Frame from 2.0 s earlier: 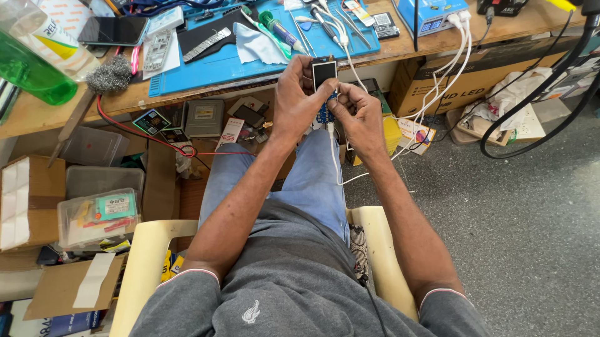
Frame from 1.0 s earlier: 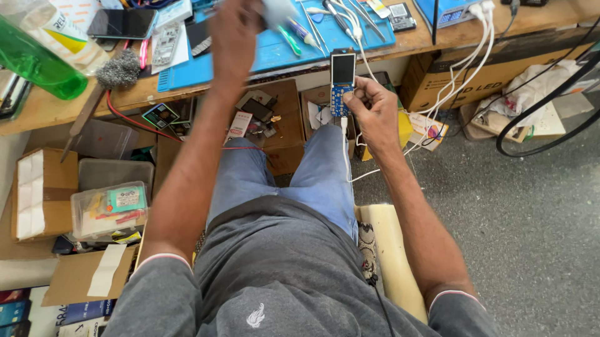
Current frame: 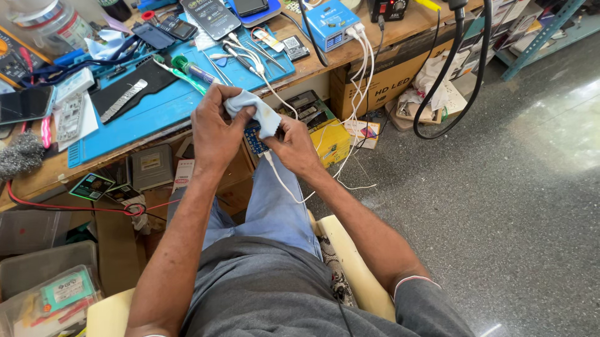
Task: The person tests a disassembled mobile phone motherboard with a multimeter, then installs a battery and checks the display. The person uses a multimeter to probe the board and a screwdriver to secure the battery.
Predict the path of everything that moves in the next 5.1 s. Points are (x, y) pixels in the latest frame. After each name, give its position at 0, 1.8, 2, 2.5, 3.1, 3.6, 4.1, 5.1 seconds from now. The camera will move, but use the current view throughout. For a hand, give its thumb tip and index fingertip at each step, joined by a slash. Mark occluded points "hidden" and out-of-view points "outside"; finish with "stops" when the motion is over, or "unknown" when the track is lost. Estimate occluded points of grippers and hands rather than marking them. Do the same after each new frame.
blue phone motherboard with screen: (255, 139) (262, 119) (263, 121) (263, 122) (260, 123) (256, 120) (227, 106) (248, 117)
light blue cleaning cloth: (255, 110) hidden hidden hidden (143, 86) stops
right hand: (260, 136)/(259, 126) (267, 129)/(263, 117) (268, 129)/(265, 117) (268, 132)/(265, 119) (267, 132)/(263, 115) (263, 130)/(261, 107) (256, 137)/(255, 141) (266, 129)/(263, 118)

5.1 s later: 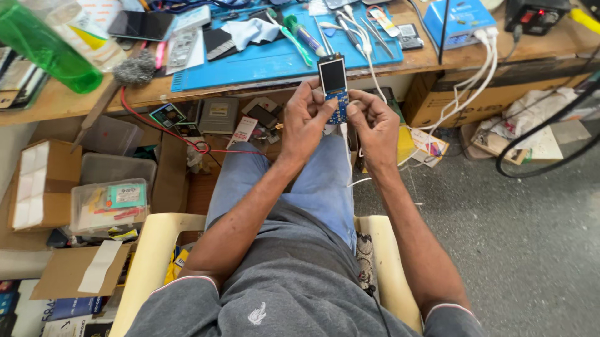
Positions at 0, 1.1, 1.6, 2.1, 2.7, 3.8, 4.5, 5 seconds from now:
blue phone motherboard with screen: (335, 91) (322, 92) (324, 95) (331, 93) (332, 95) (324, 95) (316, 89) (304, 74)
white charging cable: (350, 184) (354, 189) (354, 189) (351, 189) (353, 188) (355, 189) (357, 187) (383, 179)
left hand: (336, 99)/(331, 78) (324, 102)/(319, 83) (325, 106)/(319, 84) (332, 104)/(326, 83) (333, 104)/(328, 82) (326, 106)/(320, 89) (317, 102)/(311, 85) (292, 65)/(281, 61)
right hand: (348, 108)/(347, 97) (331, 118)/(336, 101) (332, 120)/(338, 104) (337, 119)/(347, 100) (338, 119)/(347, 104) (331, 122)/(339, 108) (329, 118)/(340, 103) (324, 119)/(320, 120)

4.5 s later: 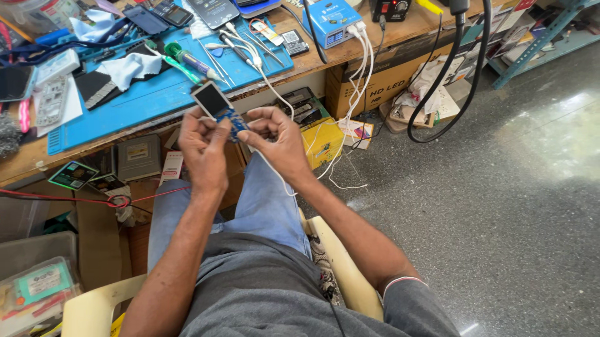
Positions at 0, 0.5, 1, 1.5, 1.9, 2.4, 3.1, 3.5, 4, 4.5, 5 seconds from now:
blue phone motherboard with screen: (220, 111) (204, 100) (190, 85) (207, 96) (206, 97) (205, 98) (207, 101) (216, 102) (235, 119) (243, 113) (236, 125)
white charging cable: (291, 195) (312, 180) (276, 177) (290, 200) (283, 193) (285, 194) (288, 196) (290, 198) (287, 200) (324, 176) (280, 240)
left hand: (226, 123)/(215, 108) (187, 93)/(174, 92) (189, 92)/(178, 74) (206, 104)/(201, 91) (206, 105)/(201, 91) (205, 106)/(200, 93) (210, 111)/(200, 95) (220, 112)/(207, 94) (237, 129)/(229, 107) (250, 131)/(245, 116) (219, 131)/(241, 136)
right hand: (242, 137)/(249, 119) (237, 138)/(236, 140) (252, 130)/(244, 122) (244, 135)/(239, 124) (244, 135)/(240, 125) (245, 134)/(241, 123) (245, 136)/(241, 127) (250, 137)/(247, 130) (247, 133)/(244, 117) (254, 133)/(254, 117) (252, 151)/(239, 133)

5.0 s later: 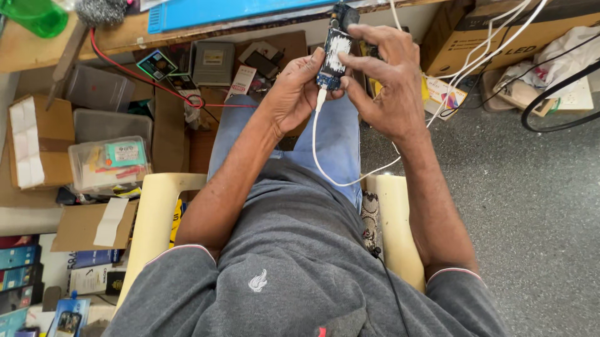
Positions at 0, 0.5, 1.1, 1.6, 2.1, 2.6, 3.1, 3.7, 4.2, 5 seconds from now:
blue phone motherboard with screen: (337, 47) (339, 55) (343, 59) (345, 61) (341, 59) (339, 56) (335, 56) (333, 52) (334, 53) (334, 58)
black battery with torn white label: (337, 52) (339, 61) (344, 65) (344, 67) (339, 64) stops
left hand: (316, 50)/(337, 62) (319, 57)/(342, 69) (321, 60)/(343, 71) (324, 63)/(346, 69) (325, 61)/(347, 66) (324, 60)/(344, 62) (323, 64)/(340, 57) (309, 62)/(326, 58) (311, 58)/(332, 58) (318, 60)/(338, 63)
right hand: (345, 82)/(341, 57) (347, 77)/(348, 57) (347, 78)/(356, 45) (346, 80)/(352, 46) (347, 78)/(347, 59) (343, 80)/(343, 58) (340, 84)/(343, 61) (326, 90)/(335, 55) (333, 90)/(339, 55) (337, 90)/(343, 62)

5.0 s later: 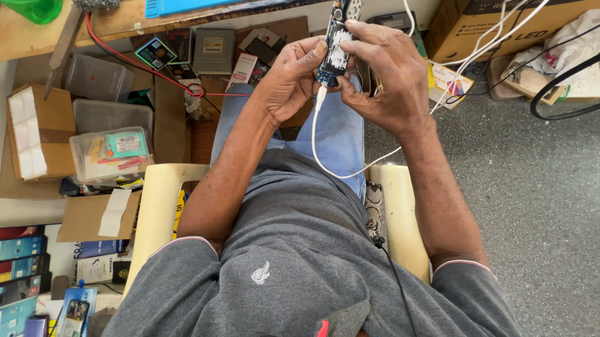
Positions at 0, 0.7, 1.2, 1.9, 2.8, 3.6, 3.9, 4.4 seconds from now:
blue phone motherboard with screen: (338, 41) (335, 45) (330, 41) (331, 40) (317, 23) outside stops
white charging cable: (342, 177) (343, 177) (331, 169) (335, 170) (334, 154) (287, 83) stops
black battery with torn white label: (339, 49) (336, 53) (328, 53) (329, 51) (373, 23) outside stops
left hand: (321, 44)/(342, 47) (319, 54)/(343, 48) (307, 51)/(328, 44) (309, 50)/(329, 43) (306, 29)/(329, 31) (184, 33)/(175, 29) (207, 134)/(193, 122) (185, 92)/(208, 90)
right hand: (341, 75)/(348, 45) (340, 78)/(348, 51) (336, 79)/(338, 49) (335, 78)/(340, 50) (389, 11)/outside (349, 87)/(345, 68) (267, 148)/(260, 139) (238, 125)/(233, 125)

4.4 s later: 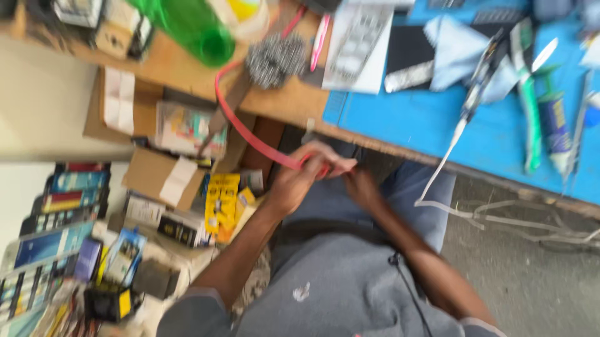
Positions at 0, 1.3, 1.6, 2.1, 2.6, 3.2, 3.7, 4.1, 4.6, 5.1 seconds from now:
red-lead multimeter probe: (336, 168) (562, 228) (548, 186) (502, 170) (497, 176) (497, 173) (503, 169) (503, 167) (501, 169) (518, 171)
black-lead multimeter probe: (314, 161) (443, 90) (436, 87) (415, 105) (412, 116) (424, 119) (432, 109) (432, 107) (409, 91) (404, 88)
left hand: (319, 164)/(335, 156) (478, 99)/(496, 85) (463, 102)/(471, 92) (449, 123)/(447, 109) (450, 133)/(449, 116) (455, 131)/(453, 114) (459, 125)/(455, 110) (460, 124)/(457, 110) (453, 107)/(449, 97) (444, 106)/(432, 96)
right hand: (332, 166)/(326, 161) outside/(557, 190) (557, 188)/(520, 159) (477, 143)/(486, 139) (471, 147)/(482, 143) (473, 143)/(483, 144) (479, 141)/(486, 144) (480, 141)/(486, 142) (479, 141)/(488, 141) (489, 145)/(499, 138)

